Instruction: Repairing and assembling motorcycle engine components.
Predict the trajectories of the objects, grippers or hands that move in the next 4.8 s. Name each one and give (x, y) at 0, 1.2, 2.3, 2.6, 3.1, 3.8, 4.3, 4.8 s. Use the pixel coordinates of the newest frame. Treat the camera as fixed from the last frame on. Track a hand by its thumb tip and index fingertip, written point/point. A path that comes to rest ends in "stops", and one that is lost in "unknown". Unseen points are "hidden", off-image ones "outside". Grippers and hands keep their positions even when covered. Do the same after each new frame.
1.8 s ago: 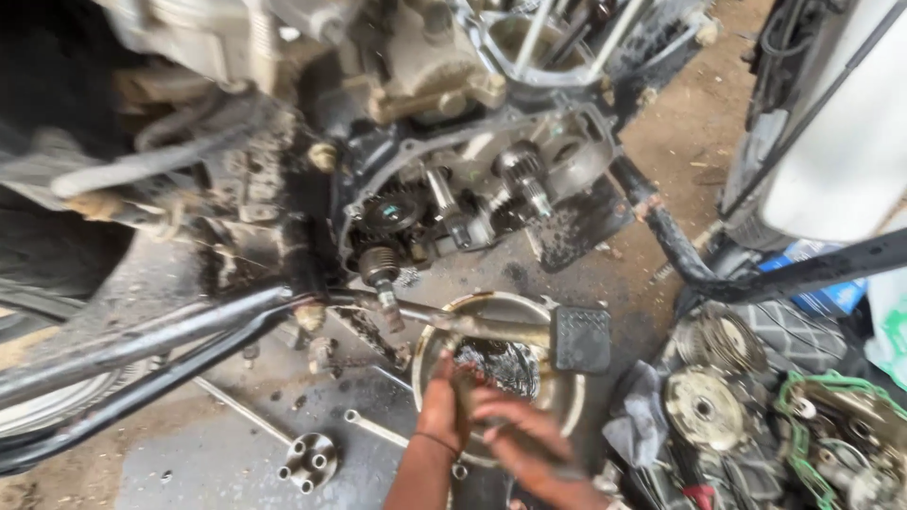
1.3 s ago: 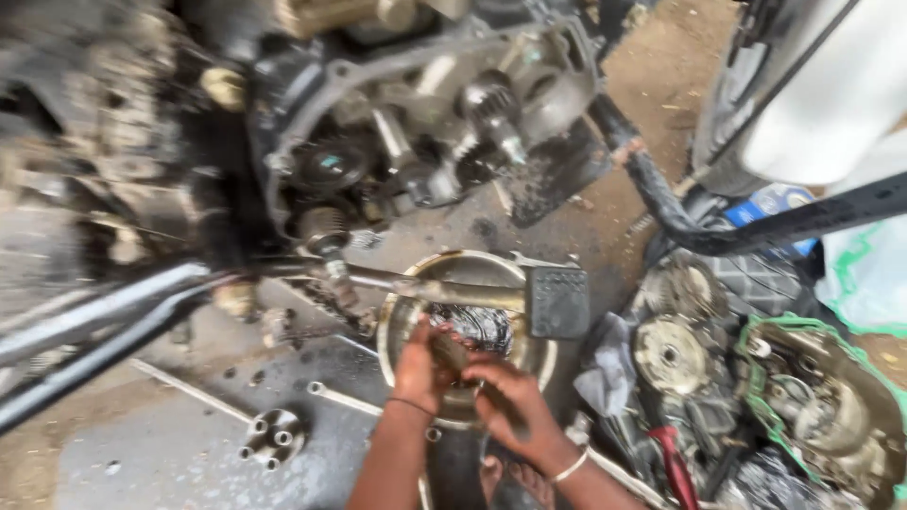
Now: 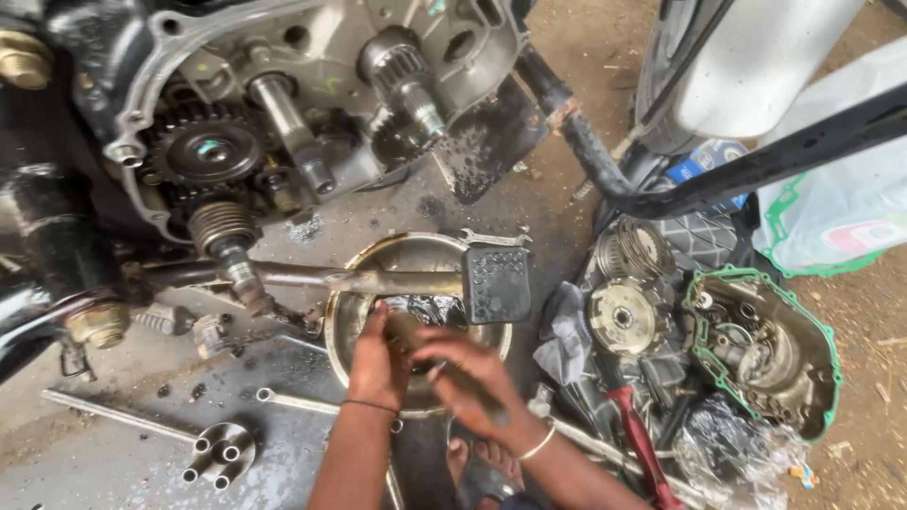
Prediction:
dark-handled cleaning brush: (451, 371) (470, 344) (418, 387) (505, 381) (494, 400) (502, 410) (464, 366) (464, 366)
small metal engine part: (401, 333) (366, 329) (395, 329) (407, 329) hidden hidden hidden hidden
left hand: (372, 300)/(400, 306) (348, 305)/(367, 304) (385, 326)/(403, 308) (412, 335)/(410, 319) (409, 336)/(397, 323) (410, 365)/(403, 336) (394, 333)/(387, 319) (403, 332)/(400, 322)
right hand: (431, 375)/(416, 352) (444, 368)/(429, 352) (432, 384)/(413, 366) (494, 381)/(477, 358) (489, 378)/(475, 358) (492, 417)/(485, 363) (593, 350)/(591, 344) (607, 343)/(616, 341)

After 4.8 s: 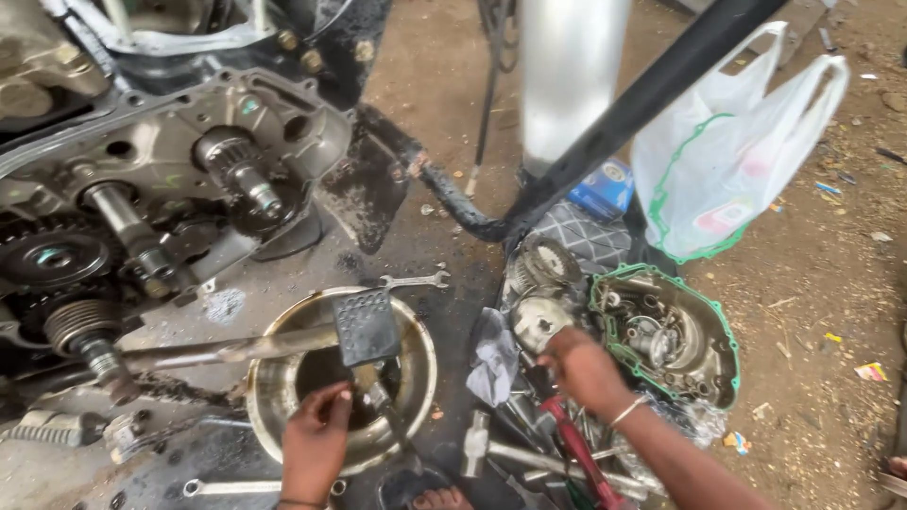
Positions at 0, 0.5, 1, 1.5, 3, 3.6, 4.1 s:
dark-handled cleaning brush: (384, 407) (384, 407) (384, 407) (361, 384) (345, 422) (350, 382) (362, 363)
clutch basket with large gear: (543, 326) (517, 369) (309, 435) (309, 410) (321, 408) (328, 419) (341, 417)
left hand: (347, 397)/(344, 388) (410, 404)/(410, 388) (286, 415)/(295, 415) (330, 371)/(279, 372) (291, 369)/(317, 374) (299, 372)/(329, 375) (298, 379)/(323, 378)
right hand: (542, 359)/(551, 355) (583, 375)/(562, 376) (429, 426)/(402, 395) (412, 442)/(394, 426) (379, 432)/(372, 426) (379, 386)/(380, 381) (386, 376)/(384, 369)

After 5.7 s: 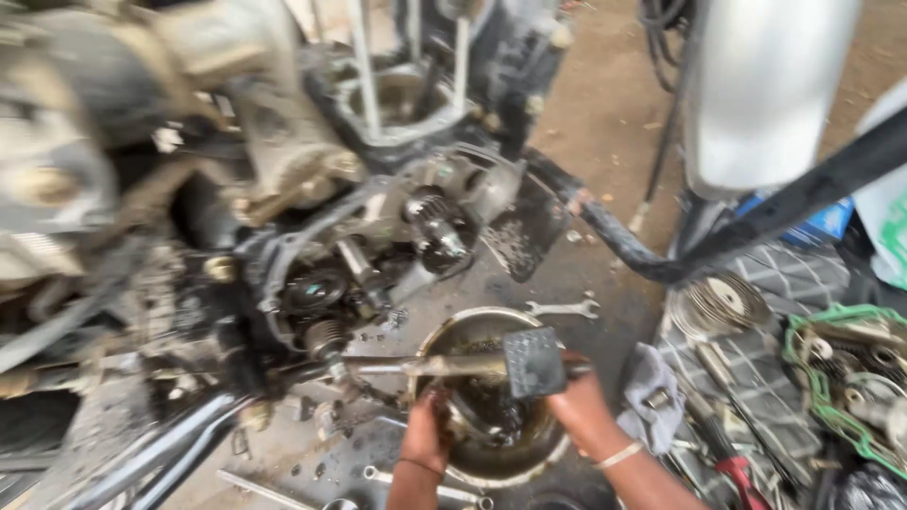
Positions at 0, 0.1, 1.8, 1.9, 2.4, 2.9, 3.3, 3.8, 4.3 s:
dark-handled cleaning brush: (546, 370) (491, 386) hidden hidden (521, 417) (517, 423) (542, 397) (506, 394) (501, 391)
clutch basket with large gear: (475, 407) (471, 410) (462, 410) (464, 406) (474, 417) (467, 403) (453, 399) (457, 401) (451, 409)
left hand: (431, 391)/(445, 383) (436, 392)/(445, 383) (482, 427)/(453, 396) (483, 422)/(453, 387) (481, 424)/(484, 383) (460, 381)/(439, 358) (450, 368)/(433, 373) (429, 362)/(430, 372) (413, 397)/(421, 389)
right hand: (525, 381)/(521, 373) (513, 381)/(506, 377) (520, 402)/(517, 392) (530, 393)/(526, 383) (527, 436)/(518, 429) (524, 453)/(515, 446) (531, 392)/(523, 390) (501, 396)/(501, 386) (495, 407)/(515, 389)

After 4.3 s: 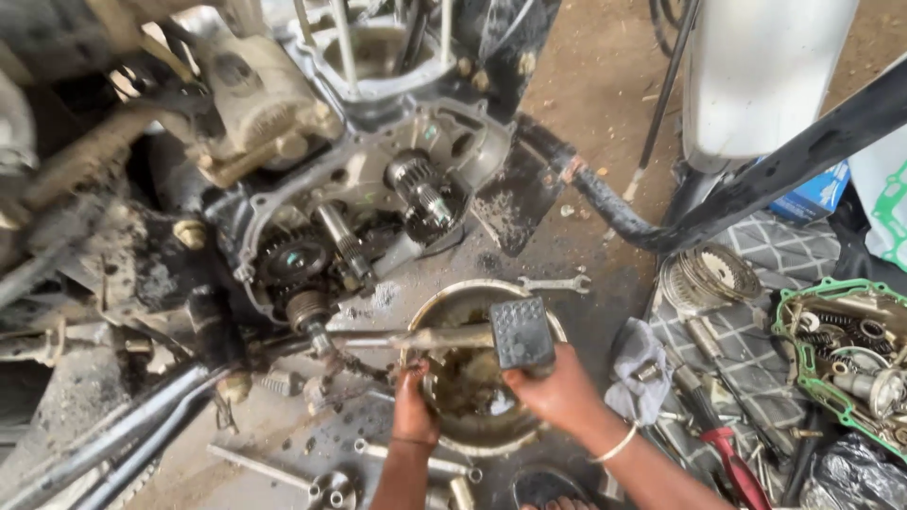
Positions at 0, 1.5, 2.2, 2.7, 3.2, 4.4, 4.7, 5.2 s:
dark-handled cleaning brush: (503, 366) (509, 387) (502, 394) (498, 398) (489, 423) (514, 392) (502, 386) (501, 396)
left hand: (416, 373)/(424, 366) (449, 368)/(430, 349) (458, 339)/(460, 336) (435, 359)/(437, 349) (467, 341)/(458, 346) (449, 368)/(435, 333) (451, 353)/(441, 327) (450, 359)/(441, 343)
right hand: (498, 382)/(518, 363) (499, 403)/(491, 391) (495, 409)/(484, 400) (490, 410)/(480, 400) (483, 432)/(472, 420) (493, 398)/(487, 397) (496, 393)/(487, 380) (494, 400)/(485, 383)

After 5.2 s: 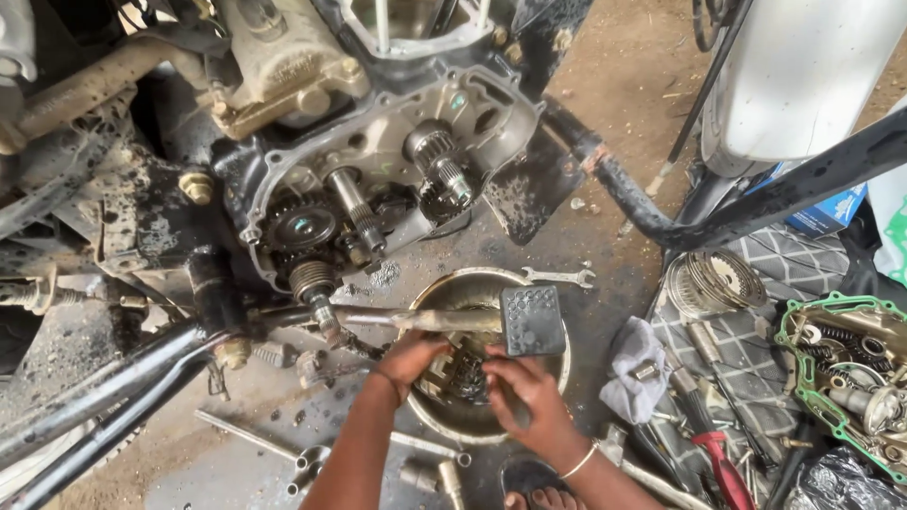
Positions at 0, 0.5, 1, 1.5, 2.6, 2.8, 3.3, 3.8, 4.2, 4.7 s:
dark-handled cleaning brush: (500, 385) (483, 394) (496, 365) (497, 379) (502, 399) (501, 408) (509, 395) (577, 360) (552, 360) (547, 345)
clutch basket with large gear: (456, 368) (444, 371) (454, 361) (455, 360) (456, 363) (467, 360) (462, 365) (460, 360) (461, 334) (453, 349)
left hand: (451, 345)/(442, 328) (442, 328)/(448, 332) (429, 343)/(437, 338) (427, 335)/(433, 334) (442, 310)/(432, 327) (455, 318)/(432, 329) (443, 317)/(437, 328) (428, 306)/(427, 333) (419, 322)/(427, 315) (415, 338)/(419, 336)
right hand: (493, 389)/(486, 371) (473, 399)/(463, 385) (491, 366)/(488, 368) (486, 379)/(481, 372) (503, 423)/(495, 407) (506, 425)/(500, 414) (499, 413)/(493, 402) (543, 360)/(534, 353) (535, 367)/(530, 357) (526, 349)/(527, 336)

